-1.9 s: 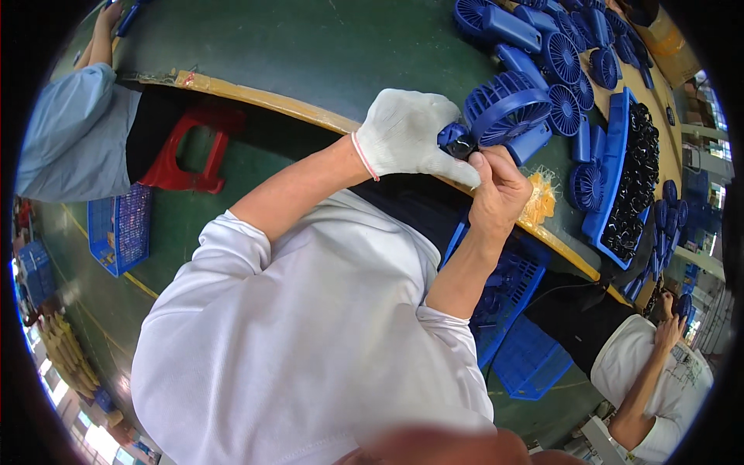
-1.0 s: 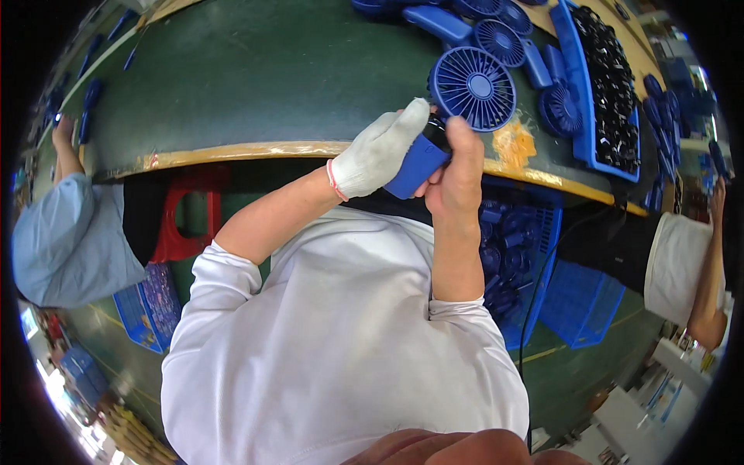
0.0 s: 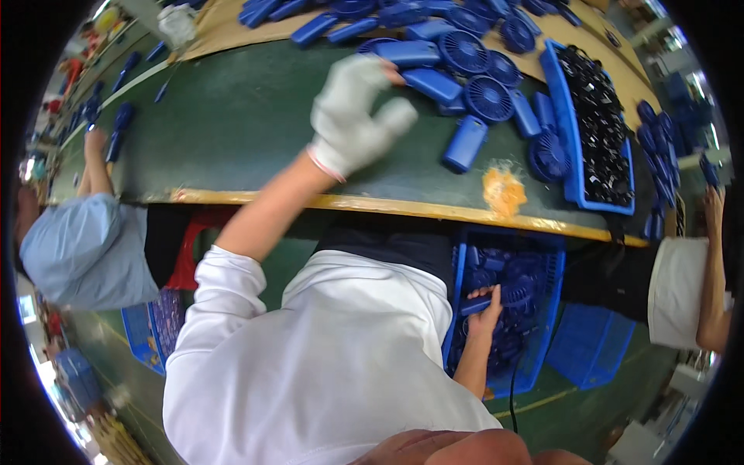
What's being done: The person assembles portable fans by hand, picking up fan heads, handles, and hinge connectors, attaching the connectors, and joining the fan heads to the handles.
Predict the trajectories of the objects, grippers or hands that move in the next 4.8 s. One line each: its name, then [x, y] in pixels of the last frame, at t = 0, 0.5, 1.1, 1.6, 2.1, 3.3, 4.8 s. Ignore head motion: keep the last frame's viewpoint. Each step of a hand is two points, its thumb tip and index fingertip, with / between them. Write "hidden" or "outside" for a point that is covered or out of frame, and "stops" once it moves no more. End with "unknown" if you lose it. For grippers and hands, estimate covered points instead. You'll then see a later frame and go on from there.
blue handheld fan: hidden [365, 22] [285, 117] [290, 133] [251, 110] [354, 169] [484, 245]
black hinge connector: hidden hidden hidden hidden [476, 149] [340, 193] hidden
left hand: [396, 104]/[394, 78] [365, 33]/[365, 32] [288, 133]/[273, 104] [283, 143]/[274, 120] [249, 113]/[254, 120] [362, 188]/[359, 193] [419, 215]/[411, 190]
right hand: [495, 288]/[488, 288] [501, 259]/[504, 259] [578, 112]/[580, 107] [600, 121]/[606, 114] [461, 156]/[467, 142] [373, 185]/[351, 174] [454, 246]/[462, 217]

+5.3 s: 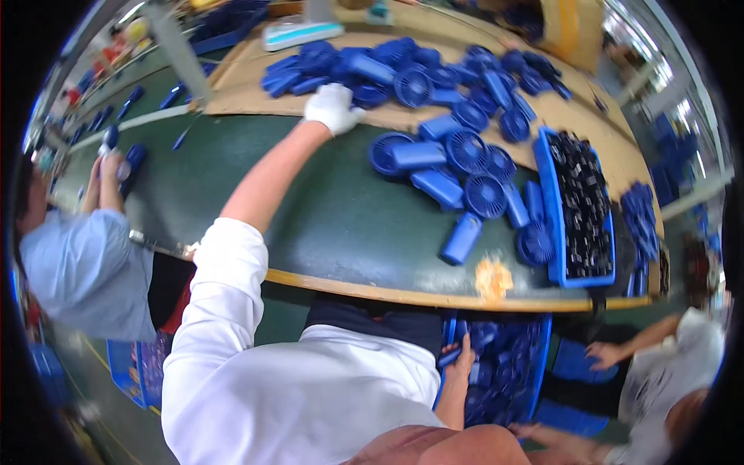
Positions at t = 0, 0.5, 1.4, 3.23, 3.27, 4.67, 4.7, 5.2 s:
blue handheld fan: [355, 99] [308, 130] [279, 202] [356, 228] [350, 227] [470, 289] [473, 289] [478, 335]
black hinge connector: hidden hidden hidden [344, 241] [342, 239] [456, 280] [459, 281] hidden
left hand: [353, 110]/[336, 99] [308, 143]/[301, 129] [276, 209]/[266, 191] [346, 229]/[358, 244] [346, 231]/[356, 245] [435, 304]/[431, 267] [436, 305]/[434, 269] [337, 182]/[328, 165]
right hand: [464, 331]/[460, 337] [510, 322]/[514, 323] [567, 203]/[565, 195] [366, 272]/[376, 263] [368, 274]/[380, 265] [470, 307]/[453, 260] [470, 305]/[455, 263] [463, 330]/[465, 331]

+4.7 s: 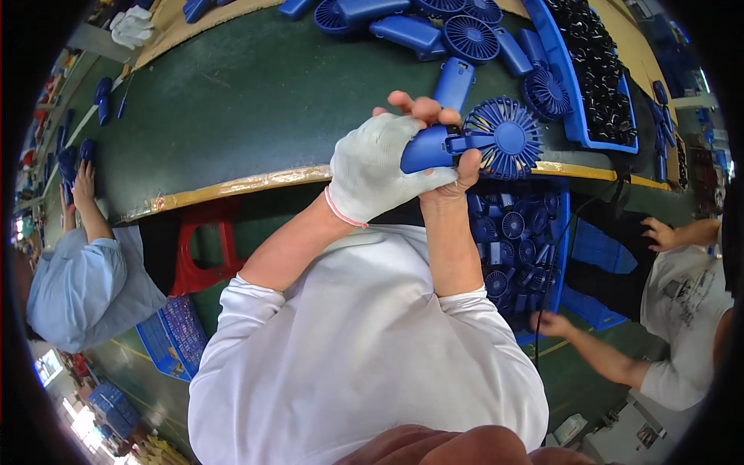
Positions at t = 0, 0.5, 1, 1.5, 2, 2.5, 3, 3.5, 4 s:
blue handheld fan: [474, 143] [490, 212] hidden hidden hidden hidden hidden hidden hidden
blue handheld fan: outside outside outside outside [275, 14] [239, 44] [210, 49] [308, 75] [323, 75]
black hinge connector: hidden hidden hidden hidden hidden [407, 174] [375, 141] [325, 110] [329, 107]
left hand: [431, 172]/[418, 125] [281, 59]/[269, 47] outside [331, 7]/outside [268, 40]/[268, 16] [250, 51]/[230, 51] [218, 50]/[229, 49] [346, 114]/[336, 113] [353, 113]/[339, 108]
right hand: [473, 163]/[442, 109] [473, 207]/[475, 208] [489, 205]/[499, 202] [574, 62]/[584, 65] [583, 52]/[587, 48] [411, 155]/[406, 158] [384, 155]/[383, 142] [341, 109]/[338, 109] [352, 107]/[344, 108]

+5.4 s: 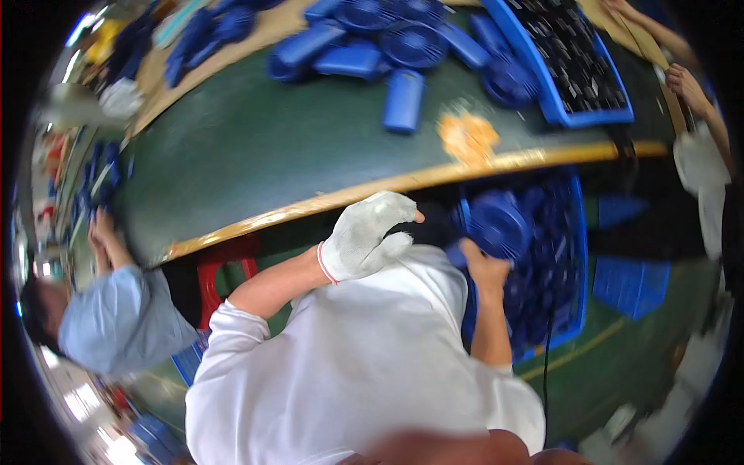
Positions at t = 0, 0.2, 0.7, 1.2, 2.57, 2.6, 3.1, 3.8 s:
blue handheld fan: [486, 235] [514, 248] hidden hidden hidden hidden hidden hidden
blue handheld fan: [339, 26] [339, 26] [347, 13] [271, 157] [269, 169] [267, 168] [204, 134] [281, 118]
left hand: [401, 233]/[408, 215] [342, 117]/[336, 97] [347, 34]/[328, 14] [278, 174]/[257, 152] [276, 185]/[252, 177] [275, 182]/[251, 177] [214, 142]/[228, 129] [305, 148]/[300, 144]
right hand: [459, 239]/[477, 213] [495, 251]/[502, 255] [521, 187]/[529, 188] [550, 31]/[554, 29] [576, 55]/[578, 37] [576, 53]/[578, 38] [559, 32]/[568, 21] [313, 141]/[308, 153]

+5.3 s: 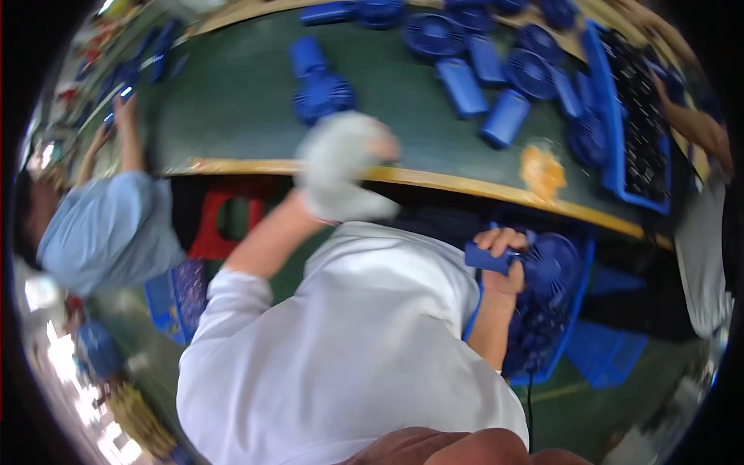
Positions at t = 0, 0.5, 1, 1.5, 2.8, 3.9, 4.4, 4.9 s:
blue handheld fan: [317, 84] [323, 106] [376, 80] [365, 96] [409, 124] [524, 177] [515, 273] hidden
blue handheld fan: [358, 12] [358, 12] [358, 12] [358, 12] [358, 12] [358, 12] [347, 11] [338, 11]
black hinge connector: hidden hidden hidden hidden [389, 156] [510, 167] hidden hidden
left hand: [383, 182]/[379, 140] [317, 155]/[329, 83] [373, 99]/[345, 85] [366, 111]/[340, 95] [413, 157]/[411, 145] [478, 194]/[476, 154] [361, 96]/[355, 70] [354, 22]/outside
right hand: [518, 261]/[508, 247] [540, 231]/[532, 234] [621, 101]/[622, 93] [632, 102]/[640, 95] [447, 150]/[424, 151] [531, 196]/[508, 143] [497, 262]/[494, 261] [524, 276]/[522, 280]

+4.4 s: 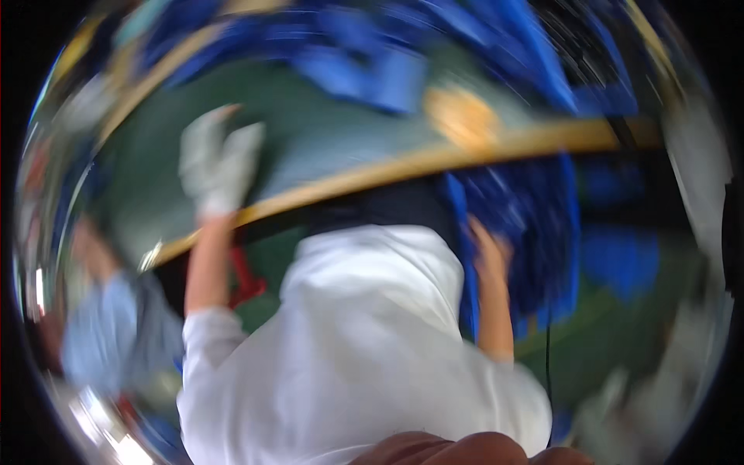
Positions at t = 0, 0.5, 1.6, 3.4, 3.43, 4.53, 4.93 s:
blue handheld fan: [205, 55] [203, 56] [212, 131] [284, 93] [281, 95] [353, 146] [439, 151]
black hinge connector: hidden hidden hidden [311, 80] [297, 81] [393, 139] [418, 157]
left hand: [248, 130]/[231, 110] [220, 60]/[189, 40] [219, 141]/[197, 137] [236, 101]/[318, 117] [229, 105]/[317, 121] [306, 159]/[342, 151] [405, 193]/[381, 147]
right hand: [468, 221]/[465, 220] [504, 224]/[504, 228] outside [333, 69]/[310, 69] [317, 77]/[290, 84] [321, 177]/[325, 140] [471, 189]/[378, 112]

